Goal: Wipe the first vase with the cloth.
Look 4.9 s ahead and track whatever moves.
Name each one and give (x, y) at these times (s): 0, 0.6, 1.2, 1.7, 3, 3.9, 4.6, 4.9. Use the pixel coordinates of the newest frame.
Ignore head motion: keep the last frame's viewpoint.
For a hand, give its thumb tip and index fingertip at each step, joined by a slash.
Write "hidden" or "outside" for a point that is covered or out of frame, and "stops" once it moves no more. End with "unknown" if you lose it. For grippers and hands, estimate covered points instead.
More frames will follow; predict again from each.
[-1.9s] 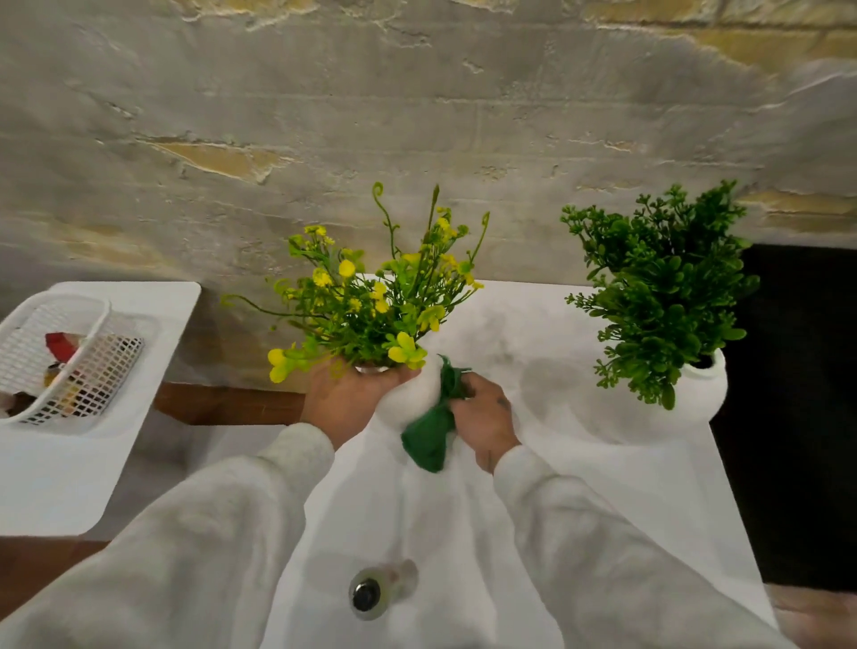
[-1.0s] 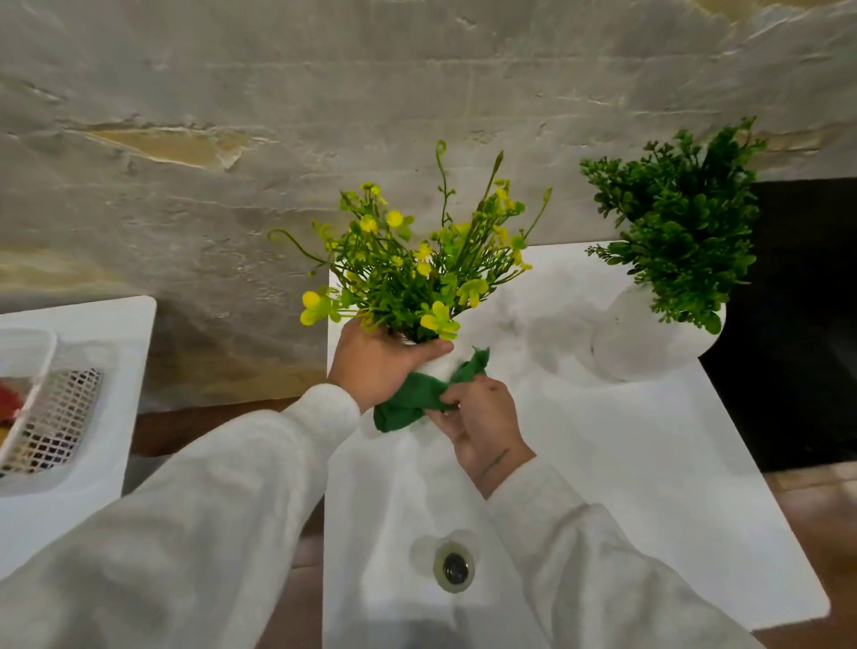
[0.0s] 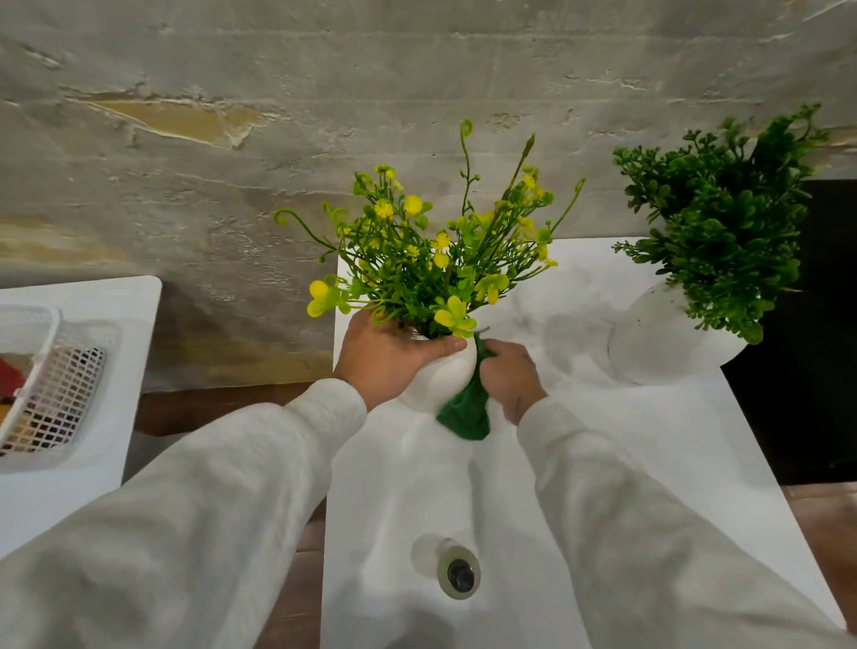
left hand: (461, 339)/(447, 341) (462, 337)/(431, 337) (424, 427)/(415, 409) (363, 405)/(352, 394) (388, 325)/(388, 331) (381, 366)/(387, 362) (379, 361)/(386, 364) (378, 331)/(390, 337)
right hand: (487, 371)/(462, 352) (459, 432)/(463, 405) (450, 432)/(437, 400) (489, 373)/(474, 342) (437, 357)/(458, 343) stops

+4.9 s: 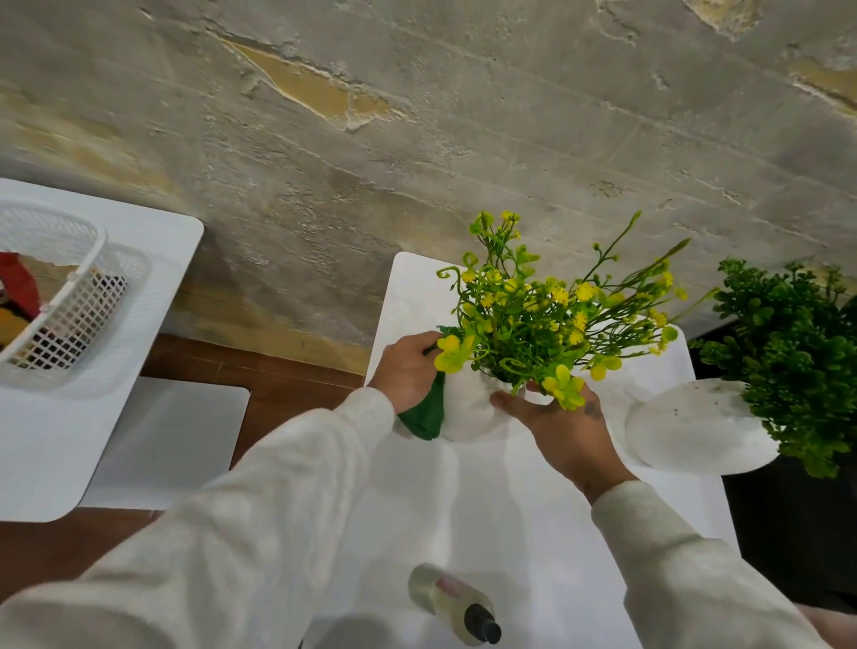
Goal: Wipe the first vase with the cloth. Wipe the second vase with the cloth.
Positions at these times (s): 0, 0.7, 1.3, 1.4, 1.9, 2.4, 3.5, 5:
left hand: (438, 351)/(449, 361) (429, 364)/(432, 368) (421, 371)/(423, 368) (419, 375)/(423, 373) (417, 381)/(421, 373) (420, 442)/(431, 429) (751, 516)/(748, 492) (687, 416)/(676, 403)
right hand: (496, 393)/(516, 381) (496, 392)/(517, 381) (486, 387)/(508, 384) (486, 383)/(513, 386) (484, 383)/(510, 386) (496, 468)/(498, 453) (748, 520)/(746, 489) (779, 428)/(780, 388)

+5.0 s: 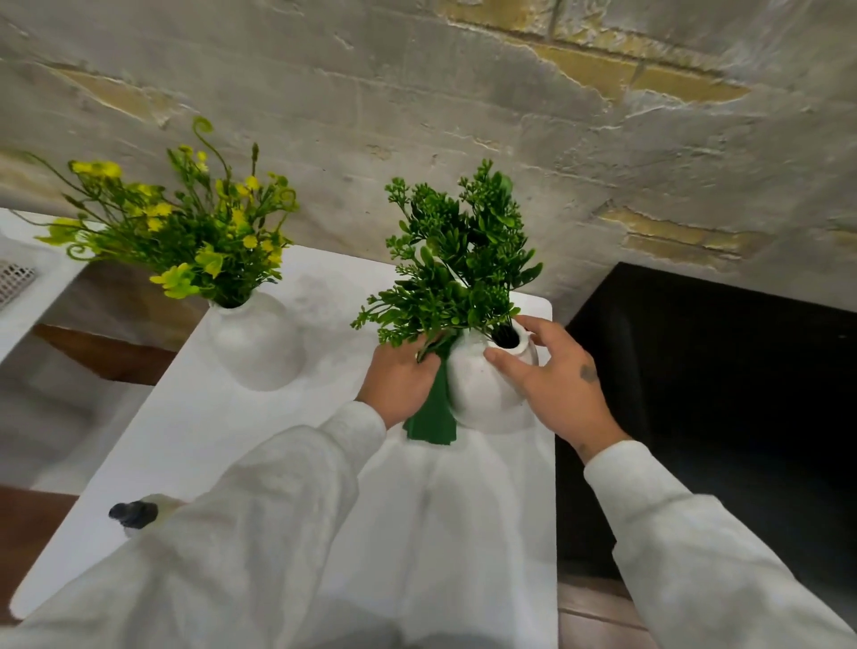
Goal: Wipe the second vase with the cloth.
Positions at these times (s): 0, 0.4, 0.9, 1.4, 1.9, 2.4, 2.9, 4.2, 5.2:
left hand: (427, 349)/(438, 344) (435, 347)/(447, 345) (440, 348)/(458, 334) (447, 392)/(473, 360) (452, 389)/(475, 355) (453, 385)/(474, 353) (447, 354)/(471, 330) (434, 339)/(448, 328) (431, 396)/(442, 377)

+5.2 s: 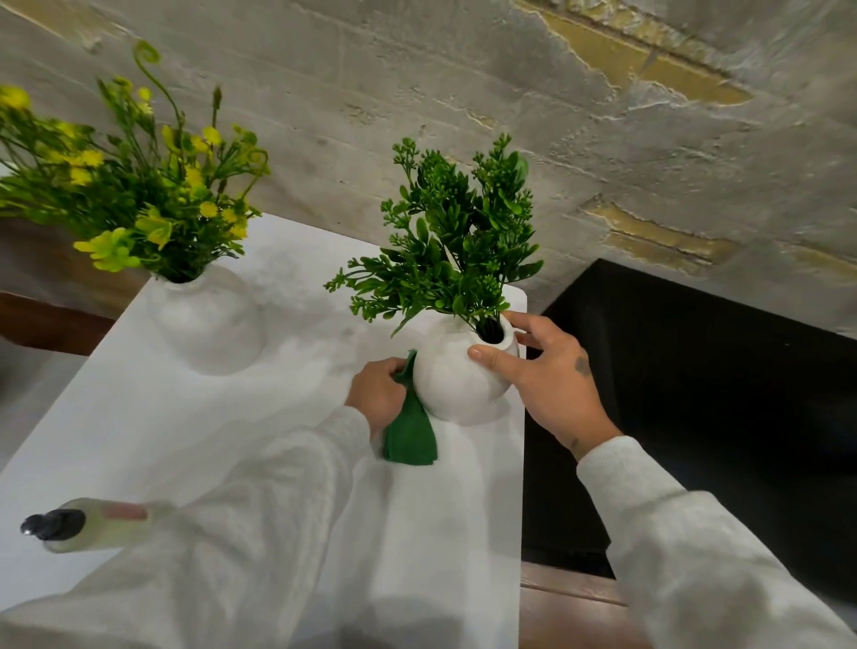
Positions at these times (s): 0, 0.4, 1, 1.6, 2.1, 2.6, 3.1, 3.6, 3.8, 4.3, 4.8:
left hand: (402, 387)/(414, 367) (396, 384)/(413, 369) (410, 357)/(442, 323) (411, 418)/(416, 403) (402, 402)/(411, 405) (452, 433)/(442, 426) (411, 403)/(410, 384) (430, 335)/(452, 331) (427, 366)/(452, 343) (405, 368)/(416, 359) (412, 351)/(424, 337)

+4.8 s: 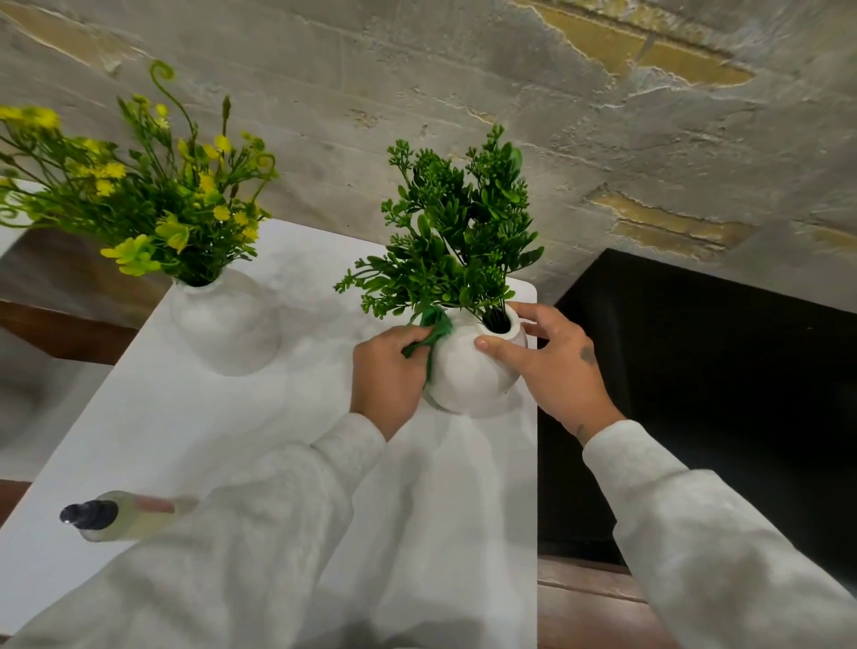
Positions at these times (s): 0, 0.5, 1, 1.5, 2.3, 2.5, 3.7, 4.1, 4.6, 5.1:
left hand: (422, 345)/(434, 331) (426, 422)/(441, 404) (523, 441)/(532, 435) (503, 348)/(486, 303) (496, 345)/(470, 301) (494, 345)/(471, 303) (495, 349)/(470, 306) (498, 350)/(469, 305) (495, 348)/(467, 304) (487, 346)/(468, 305)
right hand: (482, 339)/(503, 303) (520, 375)/(536, 350) (505, 463)/(528, 447) (538, 379)/(546, 346) (518, 393)/(507, 370) (537, 369)/(532, 337) (497, 418)/(480, 414) (515, 413)/(490, 401) (512, 417)/(487, 404) (538, 363)/(530, 332)

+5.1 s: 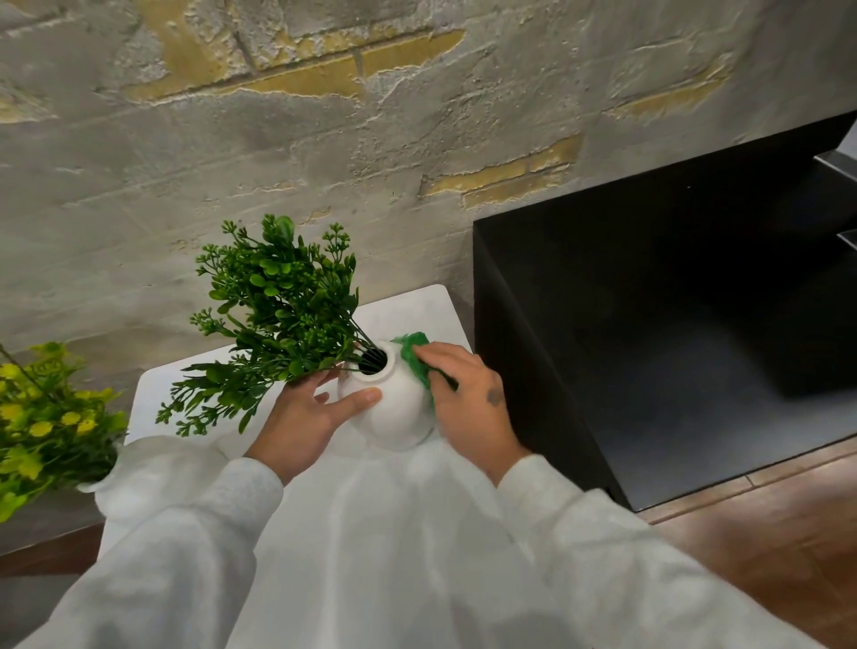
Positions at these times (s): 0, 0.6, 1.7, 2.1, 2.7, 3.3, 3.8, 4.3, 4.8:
left hand: (375, 388)/(351, 356) (376, 390)/(352, 357) (376, 388)/(352, 357) (377, 387)/(353, 355) (386, 388)/(362, 356) (399, 389)/(364, 347) (380, 405)/(368, 347) stops
right hand: (436, 373)/(414, 350) (424, 391)/(404, 365) (426, 351)/(389, 337) (428, 349)/(390, 334) (485, 409)/(474, 384) (479, 421)/(476, 408) (434, 421)/(420, 406) (415, 393)/(396, 370) (441, 398)/(411, 378)

